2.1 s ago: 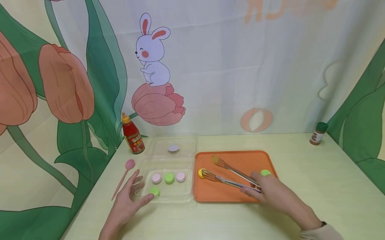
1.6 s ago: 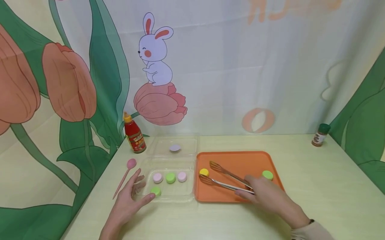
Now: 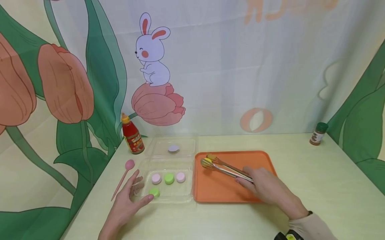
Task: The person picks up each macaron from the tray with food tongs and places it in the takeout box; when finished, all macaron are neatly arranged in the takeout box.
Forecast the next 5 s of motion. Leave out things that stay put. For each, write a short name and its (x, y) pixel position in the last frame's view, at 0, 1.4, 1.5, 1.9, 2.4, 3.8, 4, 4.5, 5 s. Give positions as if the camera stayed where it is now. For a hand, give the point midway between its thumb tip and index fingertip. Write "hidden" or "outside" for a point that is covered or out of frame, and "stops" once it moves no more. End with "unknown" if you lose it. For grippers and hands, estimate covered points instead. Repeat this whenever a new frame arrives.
metal food tongs: (229, 170) (186, 187) (186, 187) (186, 187) (188, 178) (265, 161) (275, 168) (287, 186) (288, 188)
yellow macaron: (208, 161) (167, 189) (167, 189) stops
right hand: (236, 176) (199, 189) (199, 189) (199, 189) (201, 183) (268, 173) (277, 180) (289, 194) (290, 195)

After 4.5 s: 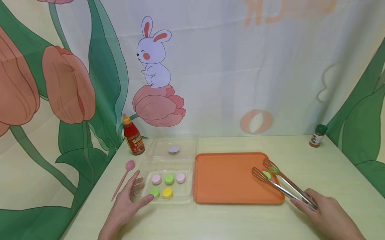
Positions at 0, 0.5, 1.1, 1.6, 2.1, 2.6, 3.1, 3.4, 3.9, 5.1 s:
metal food tongs: (286, 187) (288, 189) (286, 188) (273, 179) (243, 172) (216, 178) (200, 184) (196, 185) (193, 186) (207, 161)
green macaron: (266, 176) (266, 176) (264, 174) (251, 165) (220, 161) (193, 171) (182, 183) (180, 187) (180, 189) (183, 195)
right hand: (288, 195) (289, 196) (288, 196) (278, 188) (252, 182) (228, 183) (213, 185) (208, 185) (204, 185) (218, 169)

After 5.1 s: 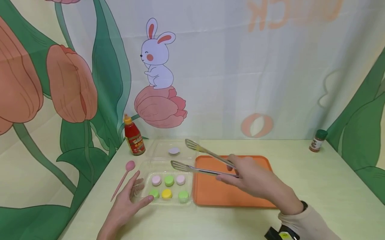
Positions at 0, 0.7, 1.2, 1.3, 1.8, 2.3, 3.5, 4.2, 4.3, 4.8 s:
metal food tongs: (208, 163) (286, 148) (307, 159) (307, 160) (305, 167) (299, 173) (298, 175) (299, 179) stops
right hand: (219, 171) (283, 155) (303, 166) (304, 166) (301, 170) (297, 175) (291, 165) (245, 148) (238, 147) (211, 150)

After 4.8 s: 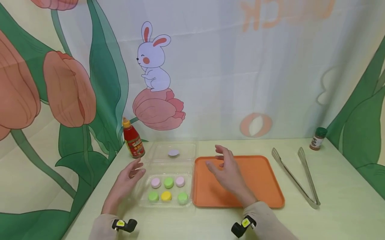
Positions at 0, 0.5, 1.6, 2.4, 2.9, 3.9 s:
right hand: (209, 151) (196, 156) (193, 161) (193, 159) (192, 158) (193, 162)

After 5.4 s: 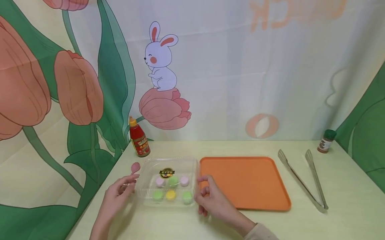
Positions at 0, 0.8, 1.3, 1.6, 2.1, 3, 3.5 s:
left hand: (141, 174) (142, 182) stops

